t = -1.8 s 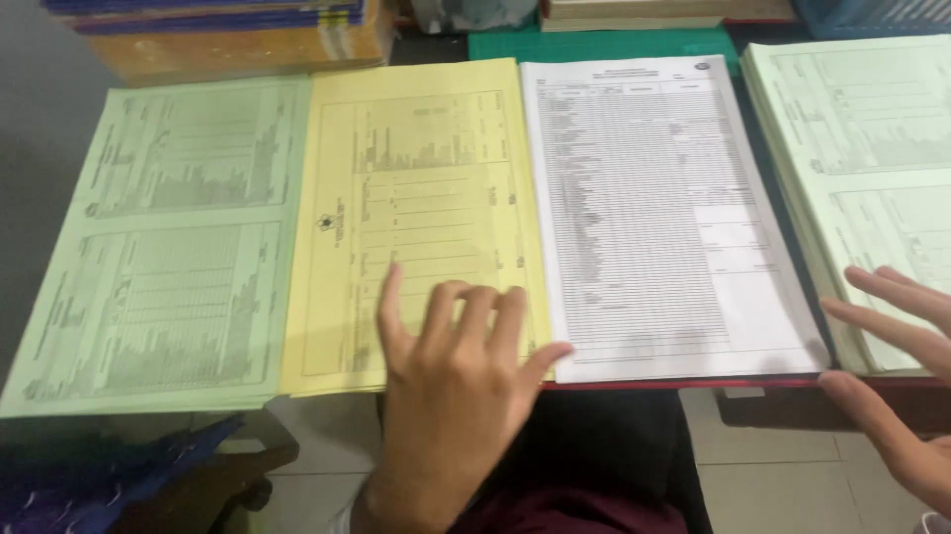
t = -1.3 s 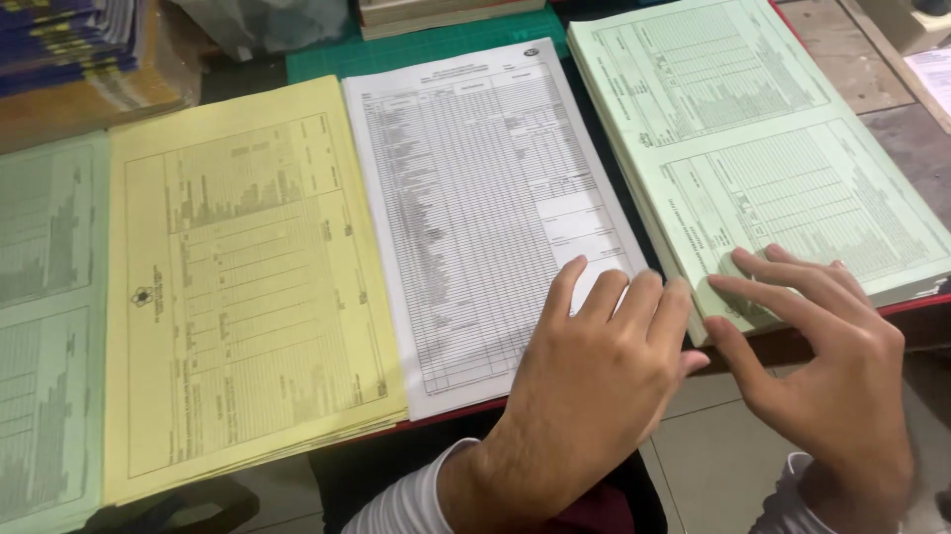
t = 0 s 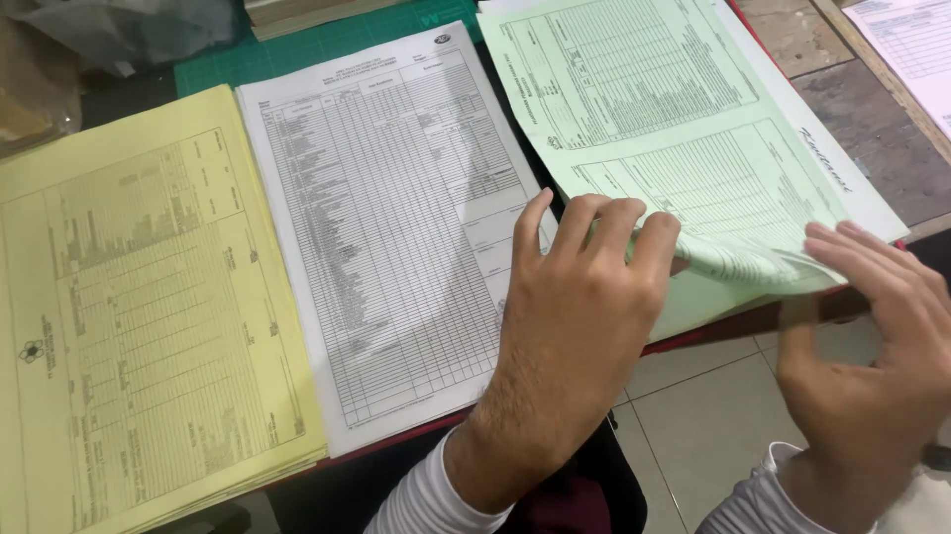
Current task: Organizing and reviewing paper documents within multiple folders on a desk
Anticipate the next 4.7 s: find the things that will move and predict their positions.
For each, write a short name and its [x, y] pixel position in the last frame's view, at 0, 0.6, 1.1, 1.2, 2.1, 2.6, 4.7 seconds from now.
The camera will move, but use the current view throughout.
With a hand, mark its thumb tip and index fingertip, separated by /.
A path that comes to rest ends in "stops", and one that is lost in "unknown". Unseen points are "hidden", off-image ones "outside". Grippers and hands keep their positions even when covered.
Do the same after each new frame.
green printed form sheet: [676, 145] [522, 179] [250, 341] [168, 387] outside outside outside
left hand: [661, 253]/[658, 227] [453, 422]/[471, 412] outside outside outside outside outside/[25, 526]
right hand: [809, 284]/[799, 252] [531, 366]/[520, 385] outside/[236, 516] [199, 532]/outside outside outside [636, 326]/[658, 276]

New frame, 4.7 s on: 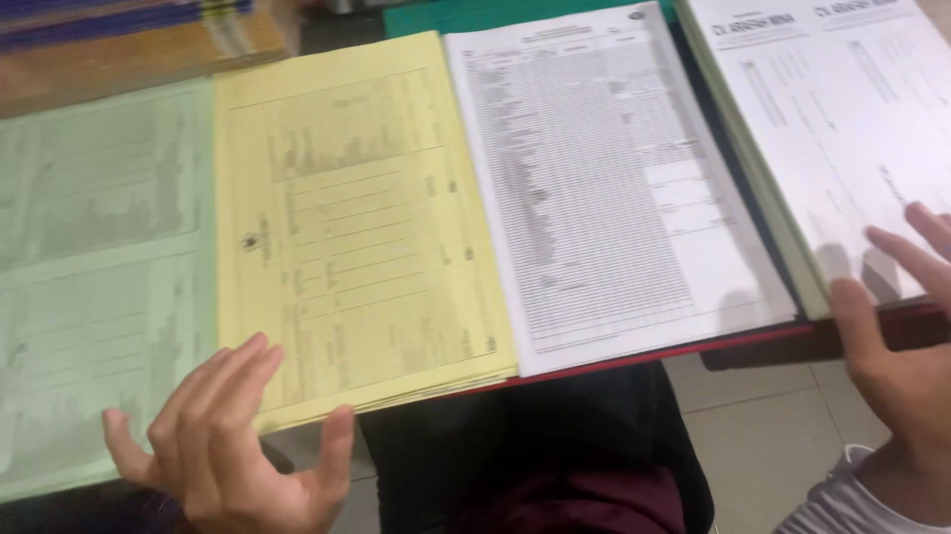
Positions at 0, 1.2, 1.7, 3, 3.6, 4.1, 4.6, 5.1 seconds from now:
white CV. Arafah Mina receipt sheet: [840, 141] [930, 110] [717, 176] [606, 169] [603, 167] [602, 167] [603, 165] [598, 172]
left hand: [343, 407]/[271, 367] [695, 347]/[663, 320] [604, 332]/[600, 278] [562, 363]/[561, 370] [588, 352]/[573, 320] [586, 351]/[569, 319] [635, 345]/[589, 319] [645, 342]/[616, 324]
right hand: [842, 278]/[870, 232] outside [721, 318]/[697, 319] [661, 312]/[653, 293] [646, 295]/[626, 296] [658, 298]/[639, 294] [646, 278]/[646, 311] [822, 280]/[834, 256]

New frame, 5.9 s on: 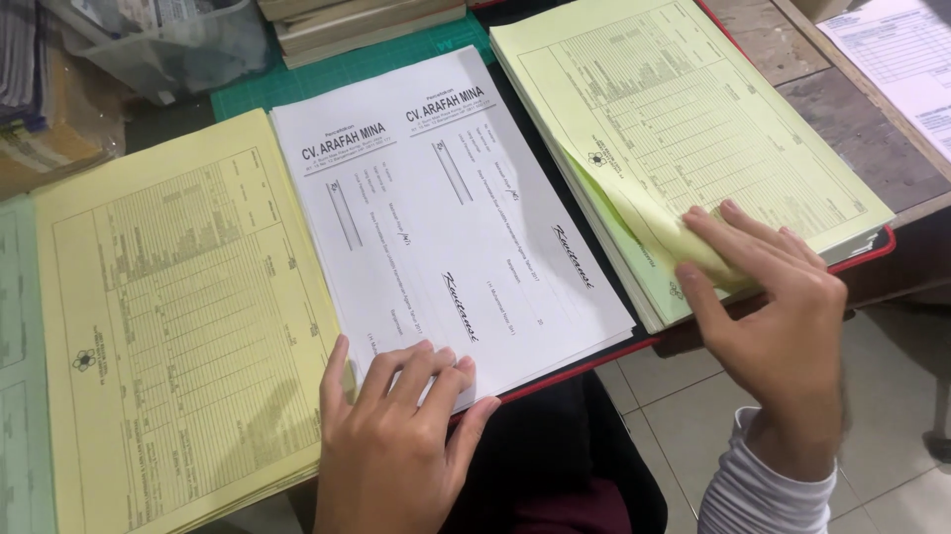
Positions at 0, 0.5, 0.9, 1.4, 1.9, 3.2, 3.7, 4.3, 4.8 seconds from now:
yellow printed form sheet: [691, 133] [655, 133] [510, 243] [311, 308] [176, 335] [153, 335] [167, 332] [212, 309] [215, 307]
left hand: [490, 391]/[467, 377] [477, 388]/[445, 382] [461, 440]/[457, 441] outside outside outside/[133, 529] [266, 506]/[217, 480] [297, 477]/[248, 460] [308, 505]/[236, 467]
right hand: [682, 267]/[685, 221] [711, 252]/[704, 256] [479, 409]/[480, 411] [467, 419]/[392, 427] [307, 443]/[227, 463] [282, 491]/[193, 458] [239, 482]/[175, 425] [164, 322]/[131, 292] [141, 290]/[108, 218]

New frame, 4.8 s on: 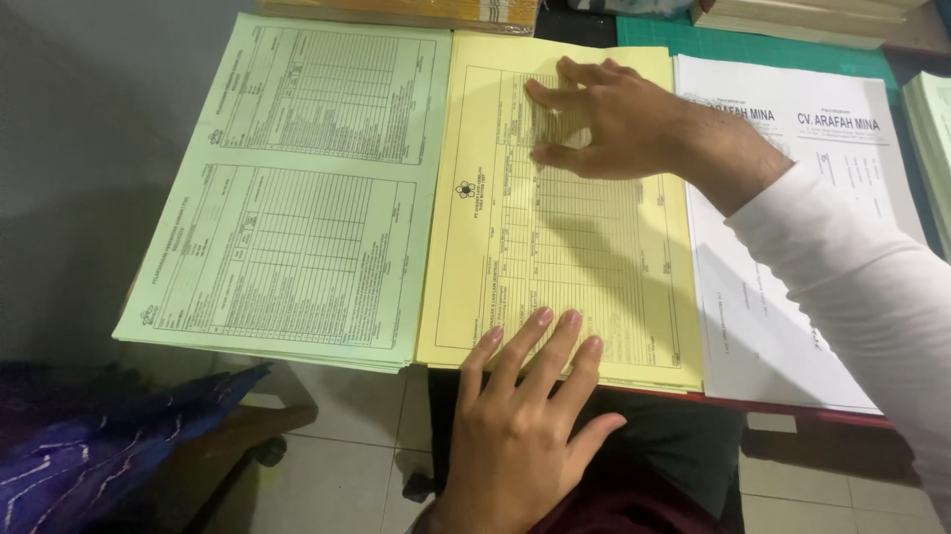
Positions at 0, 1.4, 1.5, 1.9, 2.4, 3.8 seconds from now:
green printed form sheet: [939, 148] [939, 148] [939, 148] [939, 148] [939, 148] outside
left hand: [622, 410]/[596, 345] [618, 420]/[604, 354] [618, 422]/[602, 355] [622, 418]/[610, 357] [678, 374]/[606, 335] [768, 376]/[755, 343]
right hand: [534, 156]/[523, 83] [534, 239]/[514, 177] [549, 270]/[532, 202] [651, 438]/[604, 326] outside outside

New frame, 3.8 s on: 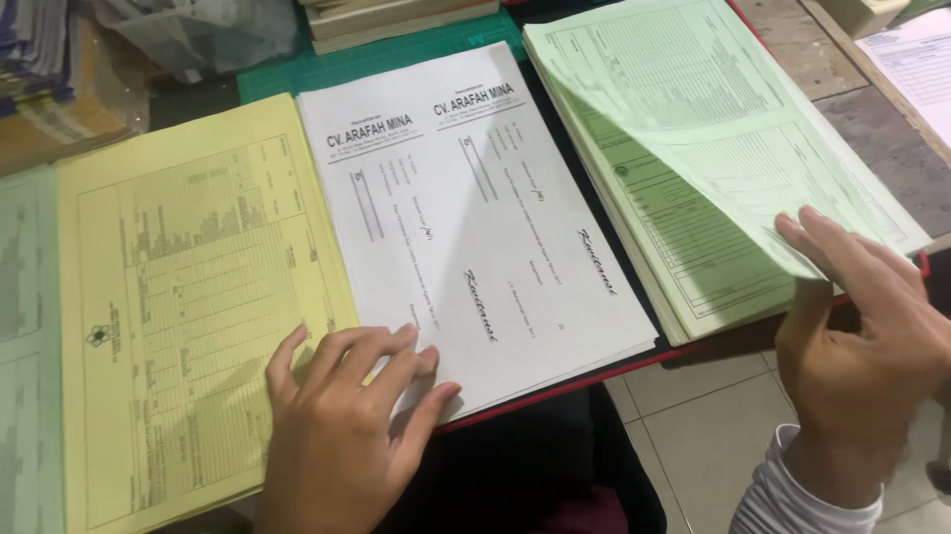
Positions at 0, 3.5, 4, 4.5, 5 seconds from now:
green printed form sheet: [721, 133] outside outside outside outside
left hand: [450, 391]/[428, 364] outside outside outside [317, 451]/[254, 400]

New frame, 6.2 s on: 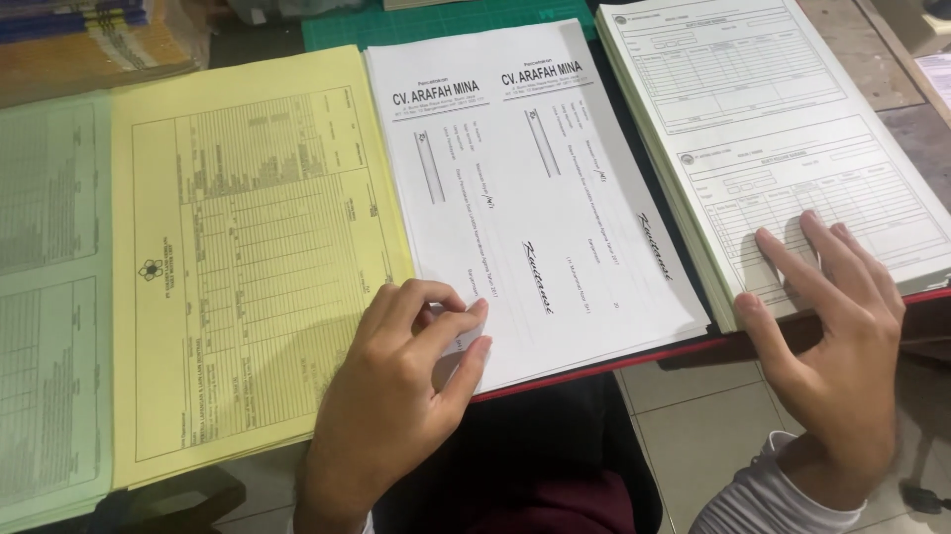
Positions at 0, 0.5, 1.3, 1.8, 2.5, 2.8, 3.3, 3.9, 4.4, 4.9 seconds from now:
white form sheet with two tables: [765, 141] [774, 142] [647, 167] [519, 189] [513, 188] [511, 185] [508, 184] [513, 181] [513, 186] [525, 192]
left hand: [487, 340]/[481, 318] [492, 343]/[489, 315] [476, 329]/[441, 243] [475, 329]/[452, 237] [527, 401]/[495, 287] [519, 379]/[487, 299] [515, 372]/[487, 296] [513, 374]/[486, 346] [521, 365]/[492, 330] [525, 372]/[482, 359]
right hand: [741, 299]/[760, 238] [827, 288]/[812, 214] [661, 319]/[629, 288] [531, 342]/[488, 316] [559, 355]/[557, 311] [584, 332]/[585, 302] [541, 322]/[532, 282] [504, 283]/[495, 222] [508, 311]/[510, 258] [711, 274]/[726, 247]

